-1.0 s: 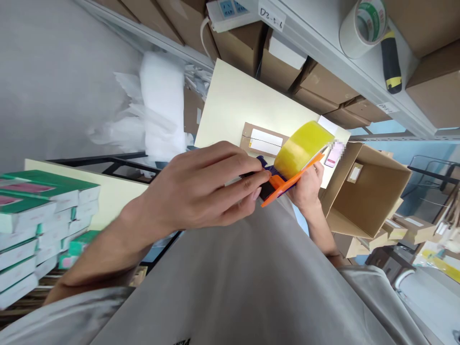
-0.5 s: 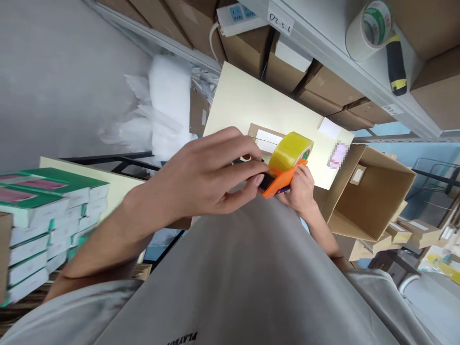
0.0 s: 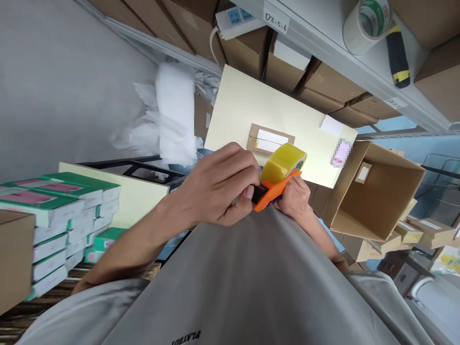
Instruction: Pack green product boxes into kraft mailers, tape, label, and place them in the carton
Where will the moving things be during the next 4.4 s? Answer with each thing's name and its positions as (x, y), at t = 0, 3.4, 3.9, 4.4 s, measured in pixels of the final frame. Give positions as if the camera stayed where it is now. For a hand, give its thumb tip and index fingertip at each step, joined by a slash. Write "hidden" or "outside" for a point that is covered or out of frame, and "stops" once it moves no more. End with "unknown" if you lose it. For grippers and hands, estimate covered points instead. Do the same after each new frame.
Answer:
orange tape dispenser with yellow tape roll: (279, 176) (287, 183) (298, 180) (302, 168)
left hand: (248, 184)/(256, 193) (234, 187)/(236, 172) unknown
right hand: (272, 190)/(271, 187) (282, 200)/(284, 195) (297, 190)/(296, 190) (300, 181)/(298, 178)

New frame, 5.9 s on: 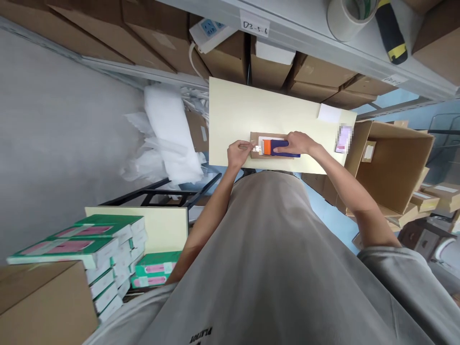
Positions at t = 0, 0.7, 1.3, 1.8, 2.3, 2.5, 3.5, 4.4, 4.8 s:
orange tape dispenser with yellow tape roll: (280, 148) (317, 148) (310, 145) (321, 147) (321, 155) (320, 156) (314, 142) (310, 147) (310, 147)
left hand: (254, 142)/(248, 146) (249, 143)/(247, 145) (247, 143)/(244, 143) (321, 155)/(314, 154) (319, 162)/(318, 161) (313, 164)/(317, 163) (265, 150)/(258, 153) (263, 149)/(250, 141) (259, 142)/(254, 146)
right hand: (272, 153)/(287, 151) (309, 152)/(322, 156) (302, 150)/(307, 151) (323, 155)/(314, 151) (312, 164)/(314, 163) (311, 165)/(312, 166) (307, 150)/(309, 147) (292, 147)/(297, 144) (288, 143)/(290, 144)

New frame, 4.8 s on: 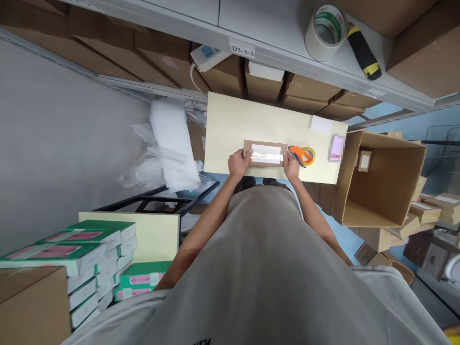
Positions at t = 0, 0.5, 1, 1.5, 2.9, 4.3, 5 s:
orange tape dispenser with yellow tape roll: (303, 155) (303, 155) (303, 155) (302, 152) (291, 176) (331, 179) (337, 183)
kraft mailer box with white labels: (265, 154) (259, 135) (256, 139) stops
left hand: (252, 151)/(248, 155) (238, 149)/(240, 140) (242, 160)/(237, 147) (264, 172)/(259, 167) (280, 187)/(278, 180) (313, 207)/(317, 199) (317, 211)/(323, 204)
right hand: (281, 151)/(283, 153) (281, 150)/(281, 147) (270, 165)/(272, 157) (296, 157)/(300, 151) (293, 186)/(292, 181) (326, 189)/(328, 186) (332, 188)/(333, 191)

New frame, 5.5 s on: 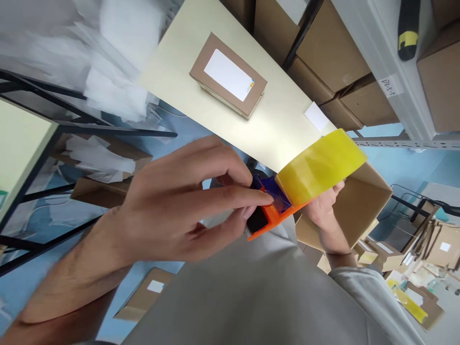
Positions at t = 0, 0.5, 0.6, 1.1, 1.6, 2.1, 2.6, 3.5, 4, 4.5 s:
orange tape dispenser with yellow tape roll: (304, 181) (300, 184) (300, 184) (295, 189) (297, 184) (291, 182) (295, 181) (303, 193) (303, 192) (304, 188)
left hand: (245, 192)/(267, 207) (254, 205)/(266, 215) (259, 205)/(264, 220) (266, 216)/(263, 231) (240, 225)/(251, 236) (246, 238)/(249, 237) (239, 279)/(251, 255) (266, 266)/(312, 231) (269, 253)/(383, 249) (266, 239)/(368, 225)
right hand: (289, 187)/(294, 193) (295, 200)/(292, 201) (288, 196)/(290, 197) (282, 202)/(291, 197) (284, 197)/(289, 193) (273, 200)/(283, 196) (279, 204)/(286, 196) (290, 202)/(292, 201) (287, 199)/(293, 196) (289, 200)/(292, 201)

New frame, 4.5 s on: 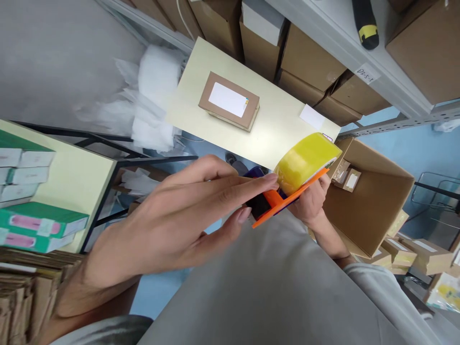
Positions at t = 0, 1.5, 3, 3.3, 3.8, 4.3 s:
orange tape dispenser with yellow tape roll: (294, 177) (286, 178) hidden (282, 184) (278, 186) (278, 184)
left hand: (241, 205)/(289, 174) (274, 171)/(285, 162) (276, 190)/(268, 160) (281, 185)/(275, 167) (303, 180)/(305, 148) (298, 177)/(301, 169)

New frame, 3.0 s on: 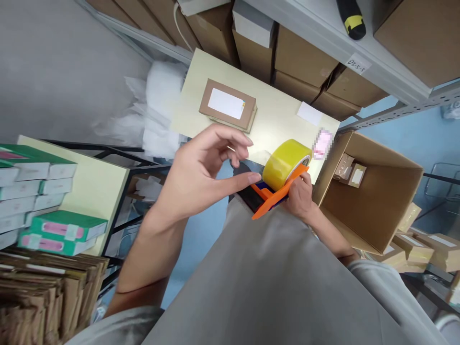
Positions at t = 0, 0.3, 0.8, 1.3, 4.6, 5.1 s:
orange tape dispenser with yellow tape roll: hidden (279, 179) (276, 181) (275, 179) (269, 173) (257, 153)
left hand: (265, 179)/(255, 151) (268, 173)/(260, 155) (288, 166)/(291, 136) (284, 164)/(288, 157) (207, 182)/(179, 180) (212, 132)/(210, 139)

